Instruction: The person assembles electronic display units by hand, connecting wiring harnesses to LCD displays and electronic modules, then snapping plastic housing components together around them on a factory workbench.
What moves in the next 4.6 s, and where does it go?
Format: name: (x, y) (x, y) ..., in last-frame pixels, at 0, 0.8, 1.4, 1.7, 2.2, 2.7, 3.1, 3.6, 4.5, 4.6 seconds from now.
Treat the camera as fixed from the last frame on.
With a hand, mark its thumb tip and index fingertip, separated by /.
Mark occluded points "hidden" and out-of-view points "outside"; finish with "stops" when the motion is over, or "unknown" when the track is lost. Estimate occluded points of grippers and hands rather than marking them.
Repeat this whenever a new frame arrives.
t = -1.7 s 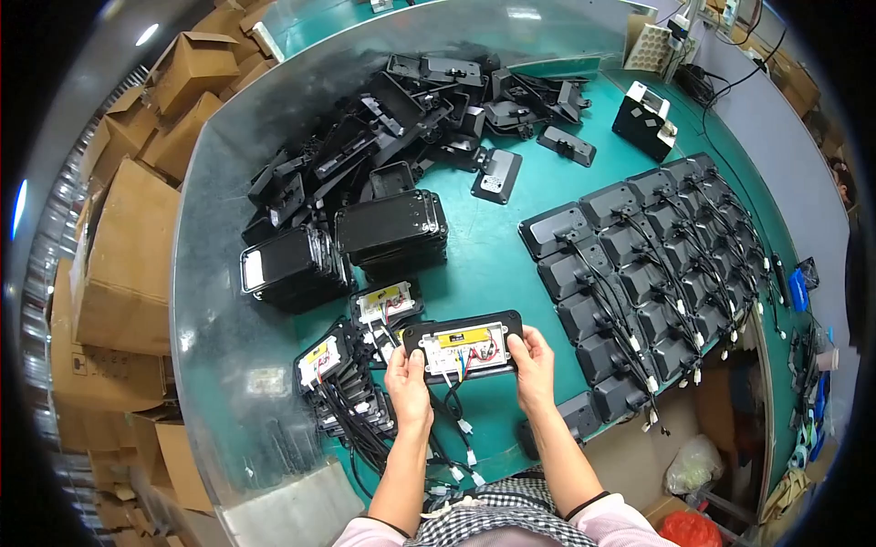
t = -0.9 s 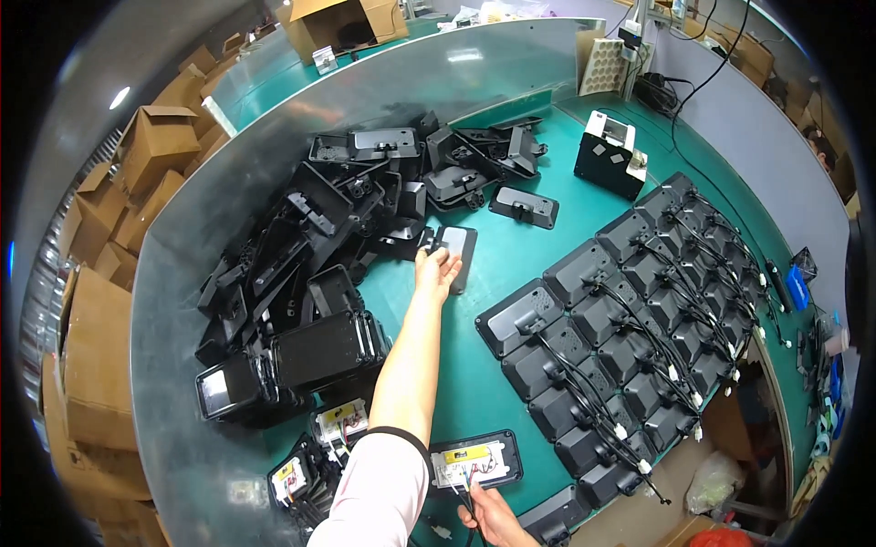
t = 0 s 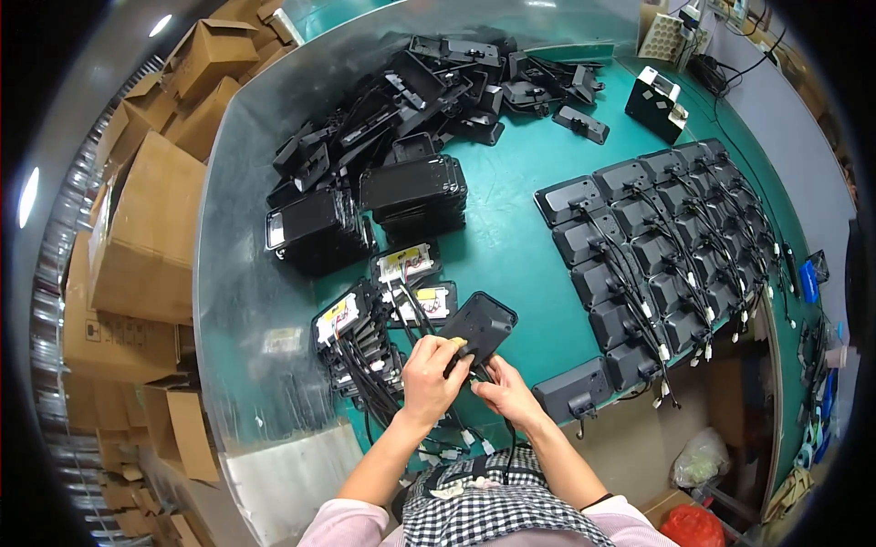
black plastic back housing: (475, 331) (469, 347) (453, 350) (454, 344) (449, 355) (463, 377) (446, 405) (466, 405) (528, 410) (532, 358)
left hand: (468, 358)/(461, 341) (468, 405)/(445, 332) (466, 409)/(427, 339) (469, 390)/(429, 335) (455, 400)/(441, 345) (453, 418)/(453, 374) (450, 431)/(447, 388) (458, 434)/(480, 394) (498, 441)/(494, 392) (509, 396)/(508, 351)
right hand: (472, 384)/(470, 354) (473, 392)/(480, 369) (472, 394)/(475, 359) (468, 397)/(469, 356) (483, 388)/(482, 379) (499, 408)/(521, 356) (492, 434)/(509, 388) (507, 405)/(511, 371) (585, 448)/(573, 366) (536, 457)/(528, 405)

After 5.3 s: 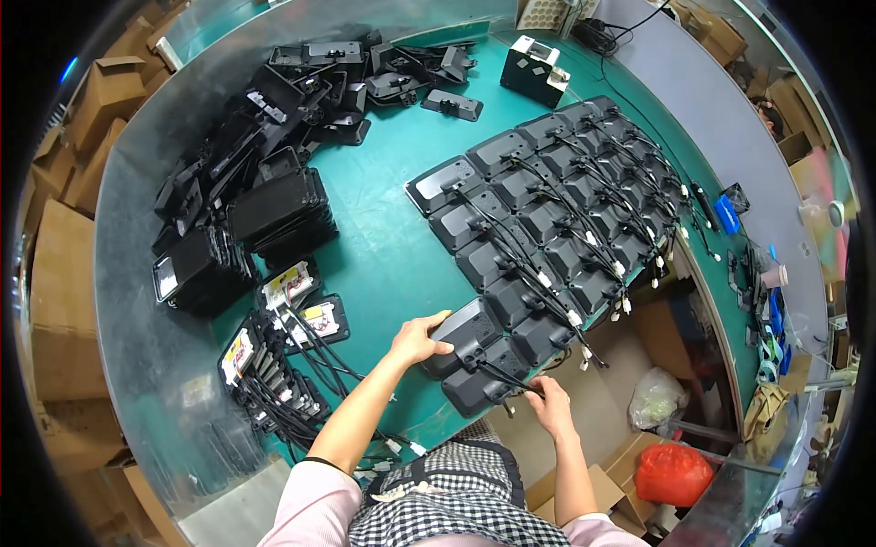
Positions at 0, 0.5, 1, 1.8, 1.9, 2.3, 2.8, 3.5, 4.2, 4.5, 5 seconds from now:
wired display module with yellow label: (238, 354) (238, 354) (241, 360) (269, 358) (268, 387) (303, 414) (423, 385) (348, 323) (380, 290) (373, 296) (368, 303)
tinted display cover: (275, 205) (275, 205) (274, 206) (408, 262) (415, 272) (422, 293) (441, 366) (358, 316) hidden hidden hidden
black plastic back housing: (278, 167) (278, 167) (278, 167) (278, 167) (278, 167) (278, 167) (278, 167) (278, 167) (278, 167) (284, 170) (259, 127)
left hand: (450, 350)/(450, 311) (461, 347)/(450, 312) (262, 298)/(266, 302) (213, 356)/(217, 348) (203, 370)/(207, 363) (272, 358)/(291, 363) (403, 342)/(397, 338) (301, 318)/(287, 294) (311, 270)/(310, 249) (285, 165)/(293, 149) (241, 135)/(244, 126)
right hand: (529, 396)/(535, 383) (580, 369)/(576, 370) (320, 197)/(324, 185) (466, 268)/(462, 261) (473, 279)/(469, 272) (484, 299)/(478, 291) (415, 300)/(411, 307) (410, 302)/(412, 286) (396, 315)/(364, 338) (385, 325)/(380, 349) (383, 325)/(376, 344)

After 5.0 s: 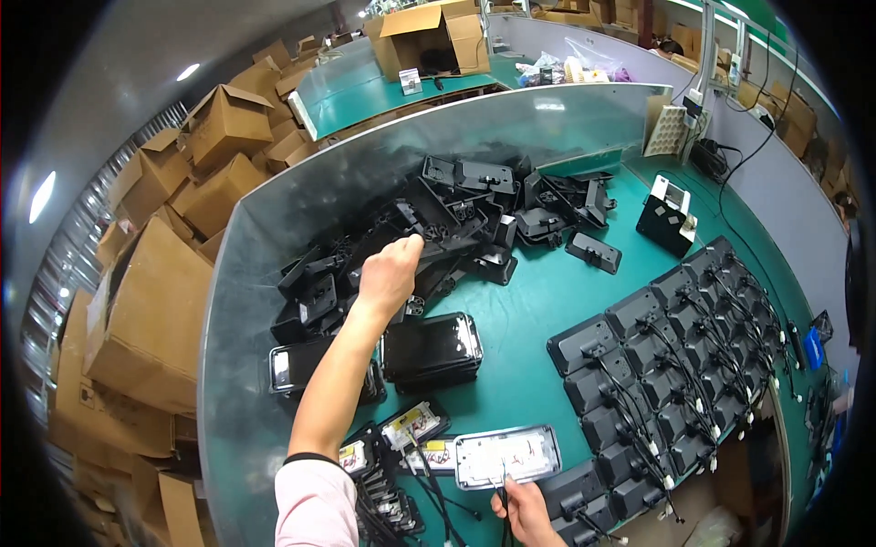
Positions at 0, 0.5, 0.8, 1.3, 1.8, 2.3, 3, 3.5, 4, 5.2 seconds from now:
black plastic back housing: (427, 254) (498, 474) (496, 493) (493, 493) (494, 536) (481, 546) outside (510, 546) (548, 451) (556, 452)
left hand: (408, 257)/(413, 250) (453, 504)/(469, 484) (484, 527)/(476, 491) (482, 522)/(482, 483) outside/(481, 525) outside/(498, 529) outside/(444, 523) outside/(477, 517) (525, 460)/(523, 434) (412, 414)/(412, 413)
right hand: (512, 474)/(499, 487) (514, 496)/(506, 486) (501, 523)/(491, 505) (489, 534)/(497, 528) outside/(547, 502) (524, 546)/(539, 505) (537, 541)/(538, 508) (544, 543)/(555, 496) (595, 524)/(597, 506) (567, 444)/(566, 431)

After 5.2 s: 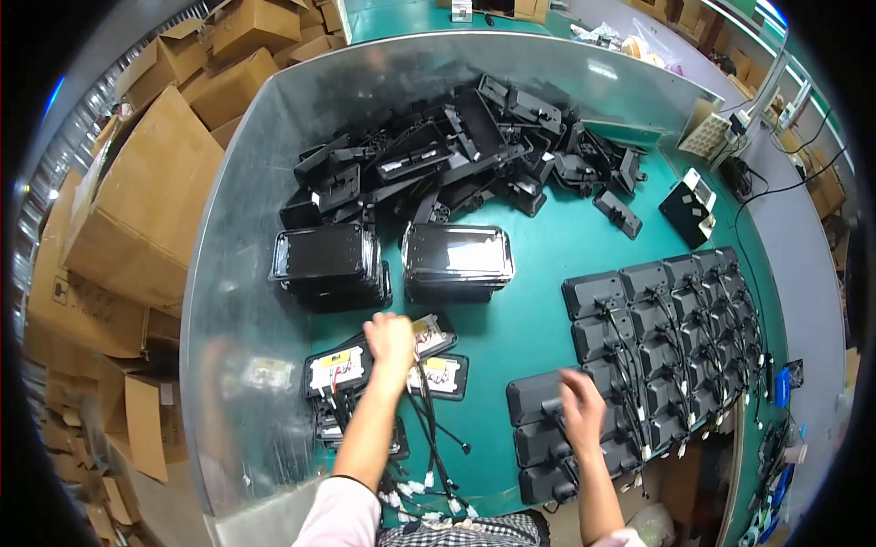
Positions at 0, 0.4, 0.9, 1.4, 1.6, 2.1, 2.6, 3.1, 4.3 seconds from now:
wired display module with yellow label: (422, 335) (426, 339) (462, 401) (508, 410) (514, 410) (504, 410) (509, 452) (489, 432) (537, 373)
tinted display cover: (457, 254) (456, 254) (503, 345) (500, 397) (503, 395) (499, 398) hidden hidden hidden
left hand: (406, 332)/(405, 331) (394, 332)/(395, 325) (395, 360)/(396, 361) (438, 364)/(432, 375) (444, 371)/(430, 370) (443, 388)/(440, 368) (475, 412)/(471, 394) (410, 403)/(407, 390) (437, 360)/(436, 348)
right hand: (566, 388)/(566, 374) (512, 250)/(521, 247) (553, 367)/(540, 354) (551, 409)/(538, 390) (541, 401)/(538, 387) (538, 397)/(540, 379) (495, 406)/(491, 392) (527, 419)/(520, 410) (505, 405)/(499, 397)

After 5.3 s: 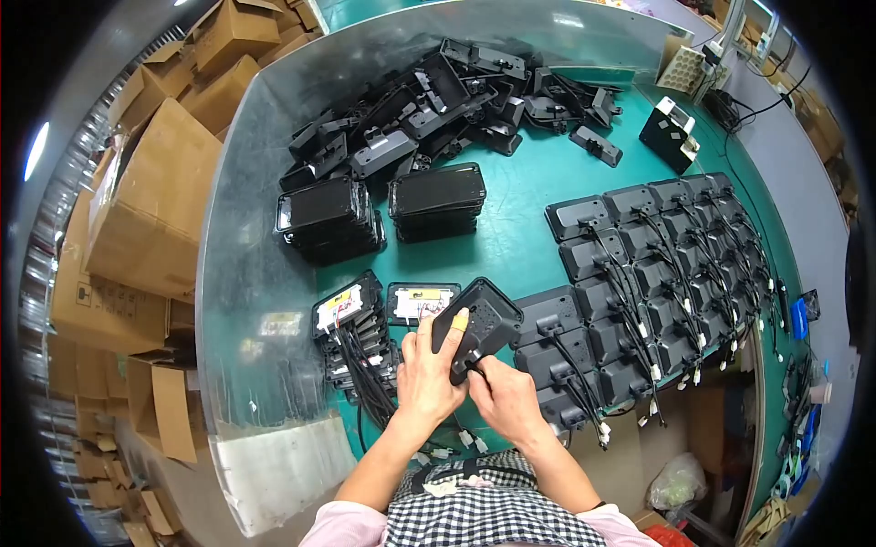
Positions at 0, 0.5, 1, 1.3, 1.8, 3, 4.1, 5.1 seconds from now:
black plastic back housing: (474, 325) (461, 353) (454, 369) (469, 373) (469, 385) (529, 277) stops
wired display module with yellow label: (423, 304) (423, 304) (423, 304) (423, 304) (423, 304) (423, 304) (430, 309) (459, 331)
tinted display cover: (437, 190) (437, 190) (437, 190) (437, 190) (437, 190) (437, 190) (457, 191) (508, 307)
left hand: (461, 376)/(462, 313) (438, 395)/(451, 338) (453, 399)/(477, 352) (436, 397)/(415, 339) (437, 400)/(428, 370) (522, 284)/(523, 256) (407, 289)/(405, 291) (412, 297)/(421, 313)
right hand: (475, 375)/(484, 372) (494, 387)/(514, 340) (490, 375)/(500, 349) (515, 376)/(518, 351) (502, 390)/(511, 365) (574, 388)/(587, 377) (510, 181)/(512, 181) (560, 318)/(552, 303)

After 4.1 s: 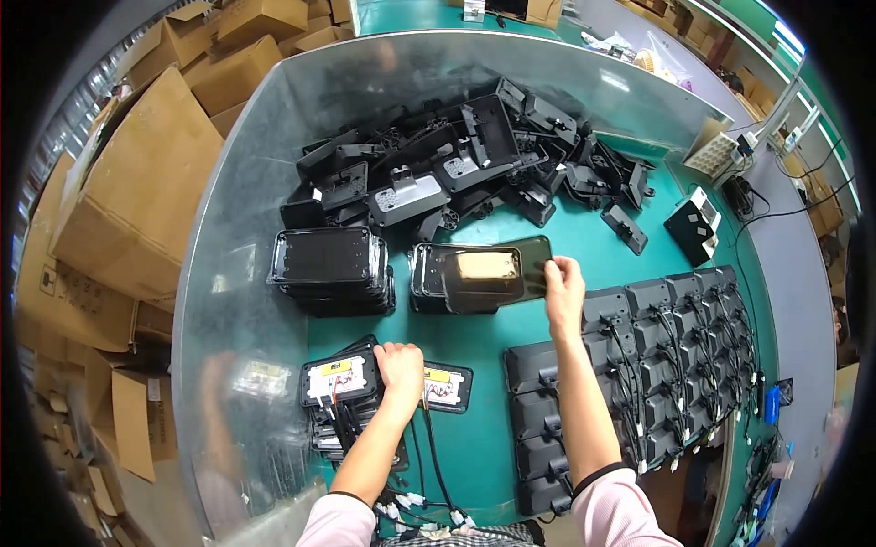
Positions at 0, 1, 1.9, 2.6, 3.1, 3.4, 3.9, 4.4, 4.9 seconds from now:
wired display module with yellow label: (435, 386) (487, 444) (514, 446) (510, 446) (515, 455) (521, 453) (513, 459) stops
tinted display cover: (497, 273) (534, 413) (510, 434) (507, 434) (513, 441) (520, 436) (514, 441) (508, 448) (512, 451)
left hand: (409, 354)/(406, 356) (435, 396)/(440, 410) (455, 393)/(457, 375) (450, 397)/(454, 376) (454, 399)/(453, 381) (445, 424)/(437, 414) (447, 425)/(435, 419) (434, 430)/(429, 425) (446, 432)/(436, 426)
right hand: (551, 268)/(551, 266) (575, 422)/(568, 403) (587, 415)/(554, 393) (573, 425)/(547, 403) (571, 436)/(561, 404) (567, 429)/(578, 398) (564, 437)/(579, 398) (557, 444)/(578, 405) (561, 447)/(577, 409)

